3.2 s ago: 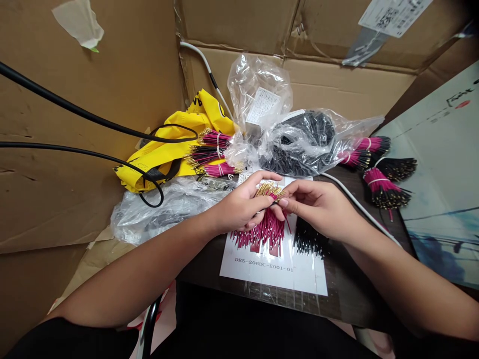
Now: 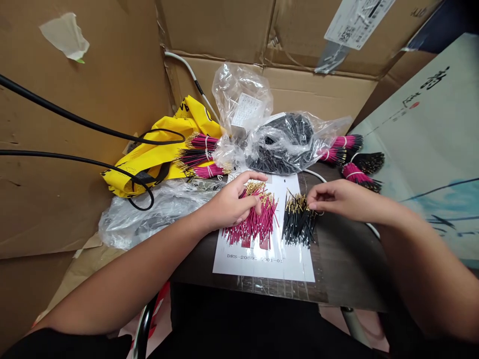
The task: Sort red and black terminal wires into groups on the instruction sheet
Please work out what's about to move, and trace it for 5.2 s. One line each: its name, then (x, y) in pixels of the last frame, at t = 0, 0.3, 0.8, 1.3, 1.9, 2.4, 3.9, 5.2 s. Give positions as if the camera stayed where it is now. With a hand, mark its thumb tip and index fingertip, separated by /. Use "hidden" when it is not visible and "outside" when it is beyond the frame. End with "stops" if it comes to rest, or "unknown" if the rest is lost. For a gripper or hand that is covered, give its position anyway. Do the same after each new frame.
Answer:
handful of mixed red and black wires: (253, 196) (256, 200) (255, 199) (257, 198) (257, 199) (257, 199) (255, 204) (258, 205)
left hand: (259, 201)/(267, 182) (258, 201)/(270, 185) (254, 206)/(271, 181) (255, 202)/(267, 179) (259, 201)/(268, 179) (255, 207)/(269, 179) (256, 207)/(269, 183) (255, 214)/(271, 187)
right hand: (308, 208)/(314, 210) (299, 197)/(296, 193) (263, 200)/(263, 206) (266, 200)/(261, 200) (274, 193)/(270, 195) (276, 192)/(270, 193) (267, 198)/(263, 201) (273, 193)/(263, 188)

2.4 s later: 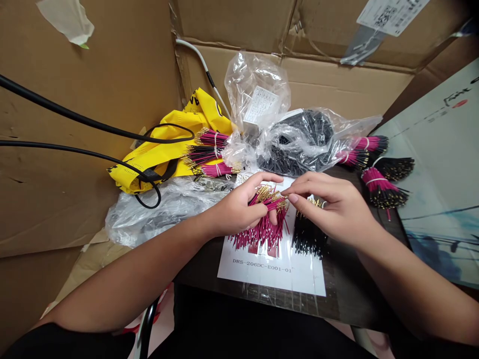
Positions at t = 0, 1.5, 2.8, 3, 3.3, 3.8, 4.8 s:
right hand: (292, 198)/(285, 200) (281, 205)/(277, 208) (287, 199)/(276, 193) (285, 199)/(276, 197) (285, 200)/(278, 200) (288, 205)/(279, 210) (287, 204)/(277, 207)

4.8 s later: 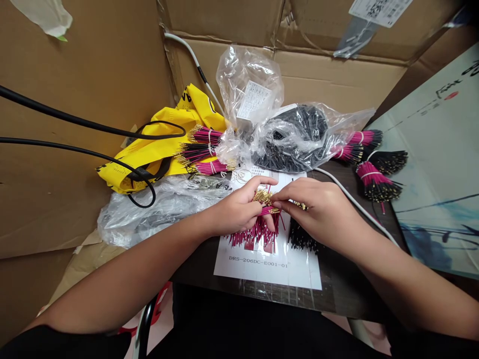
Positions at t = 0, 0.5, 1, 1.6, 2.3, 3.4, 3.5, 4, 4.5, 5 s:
handful of mixed red and black wires: (263, 207) (263, 208) (261, 206) (267, 212) (266, 211) (261, 206) (261, 206) (257, 208) (259, 208) (236, 190)
small bunch of red terminal wires: hidden hidden hidden hidden hidden hidden hidden (258, 212) (267, 212) (282, 204)
left hand: (261, 214)/(277, 188) (261, 214)/(278, 189) (265, 220)/(281, 189) (262, 220)/(282, 189) (264, 218)/(281, 189) (261, 213)/(278, 183) (261, 214)/(279, 183) (258, 208)/(275, 185) (263, 213)/(280, 193) (248, 185)/(256, 165)
right hand: (281, 200)/(271, 203) (278, 205)/(272, 207) (276, 207)/(272, 214) (341, 194)/(337, 193) (285, 220)/(280, 206) (268, 203)/(267, 209) (267, 201)/(268, 208) (269, 207)/(270, 214) (282, 204)/(288, 212) (295, 193)/(308, 199)

